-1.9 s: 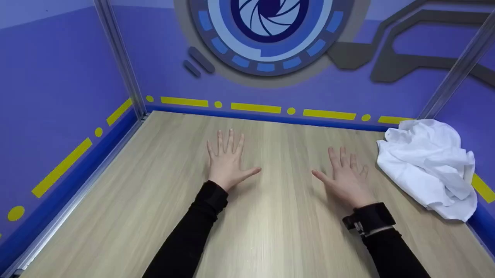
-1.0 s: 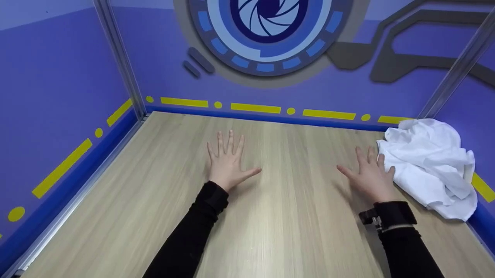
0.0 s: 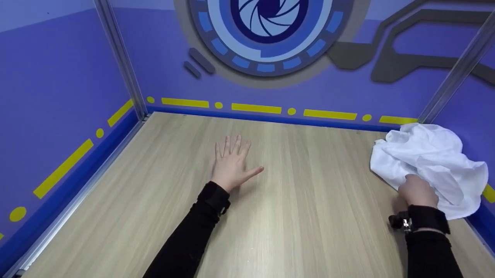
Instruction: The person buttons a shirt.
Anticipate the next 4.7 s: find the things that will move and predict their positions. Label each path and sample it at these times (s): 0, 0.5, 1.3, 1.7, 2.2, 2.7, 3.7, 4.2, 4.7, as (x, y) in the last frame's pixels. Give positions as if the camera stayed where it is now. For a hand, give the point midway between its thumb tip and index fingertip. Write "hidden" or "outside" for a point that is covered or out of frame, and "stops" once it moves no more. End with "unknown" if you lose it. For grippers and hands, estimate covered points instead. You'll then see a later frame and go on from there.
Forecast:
white short-sleeved shirt: (429, 165) (386, 168) (318, 166) (312, 166) (303, 172) (297, 182) (287, 189) (289, 152) (287, 174)
left hand: (259, 158) (258, 158) (272, 181) (258, 183) (251, 165) (262, 191) (258, 162) (253, 161) (258, 183)
right hand: (406, 185) (352, 177) (289, 188) (309, 164) (316, 174) (314, 193) (319, 160) (324, 153) (331, 171)

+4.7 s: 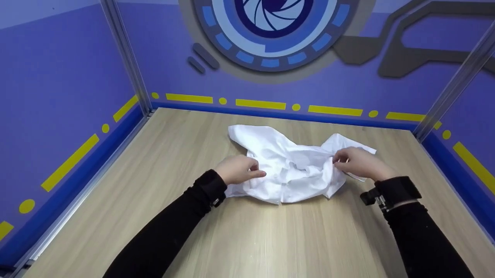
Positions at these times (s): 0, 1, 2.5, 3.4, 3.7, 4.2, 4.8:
white short-sleeved shirt: (290, 170) (292, 180) (289, 183) (286, 165) (286, 169) stops
left hand: (262, 178) (279, 158) (232, 149) (235, 125) (225, 149) (217, 159) (218, 144)
right hand: (335, 168) (303, 152) (347, 156) (340, 129) (353, 158) (351, 170) (355, 194)

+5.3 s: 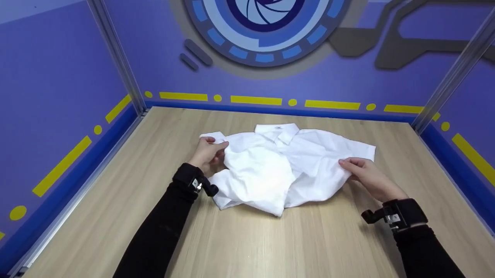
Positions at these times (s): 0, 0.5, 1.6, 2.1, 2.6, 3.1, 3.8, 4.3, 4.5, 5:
white short-sleeved shirt: (286, 168) (276, 167) (272, 167) (274, 157) (276, 158) (276, 158) (277, 165) (278, 169) (277, 170) (278, 161)
left hand: (224, 144) (215, 130) (226, 161) (255, 168) (225, 164) (228, 167) (225, 155) (221, 187) (222, 190) (223, 162)
right hand: (340, 168) (341, 160) (330, 185) (330, 165) (332, 182) (338, 169) (343, 157) (348, 193) (348, 201) (353, 158)

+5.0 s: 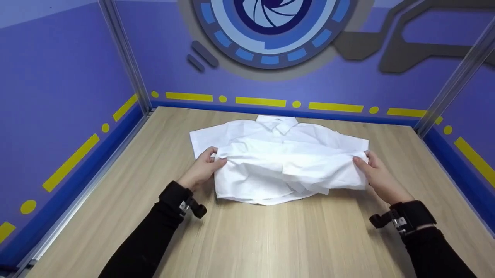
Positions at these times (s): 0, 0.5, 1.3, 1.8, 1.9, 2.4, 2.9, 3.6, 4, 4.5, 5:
white short-sleeved shirt: (282, 161) (282, 165) (281, 168) (283, 145) (283, 149) (282, 166) (283, 171) (283, 171) (287, 172) stops
left hand: (229, 161) (228, 157) (233, 173) (230, 141) (229, 150) (228, 187) (231, 194) (231, 154) (235, 164) (235, 169) (254, 168)
right hand: (357, 160) (357, 161) (353, 172) (368, 140) (366, 150) (362, 183) (356, 194) (347, 165) (354, 169) (344, 172) (322, 165)

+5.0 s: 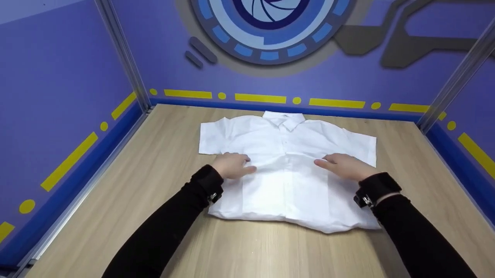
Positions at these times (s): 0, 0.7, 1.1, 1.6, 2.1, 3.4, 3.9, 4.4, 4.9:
white short-sleeved shirt: (287, 171) (285, 175) (283, 178) (283, 181) (283, 182) (281, 179) stops
left hand: (254, 165) (259, 183) (253, 191) (234, 165) (225, 166) (252, 194) (284, 218) (287, 230) (286, 233)
right hand: (322, 162) (316, 175) (320, 182) (324, 187) (339, 178) (336, 179) (331, 180) (286, 173) (279, 173)

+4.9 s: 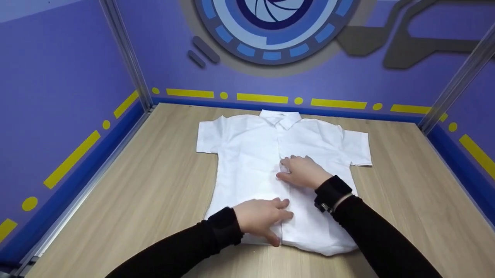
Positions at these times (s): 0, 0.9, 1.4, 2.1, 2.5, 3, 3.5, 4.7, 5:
left hand: (288, 233) (246, 192) (265, 150) (267, 168) (266, 169) (282, 153) (282, 150) (287, 150) (286, 138)
right hand: (281, 173) (323, 175) (312, 159) (300, 161) (281, 159) (288, 149) (293, 147) (293, 147) (295, 140)

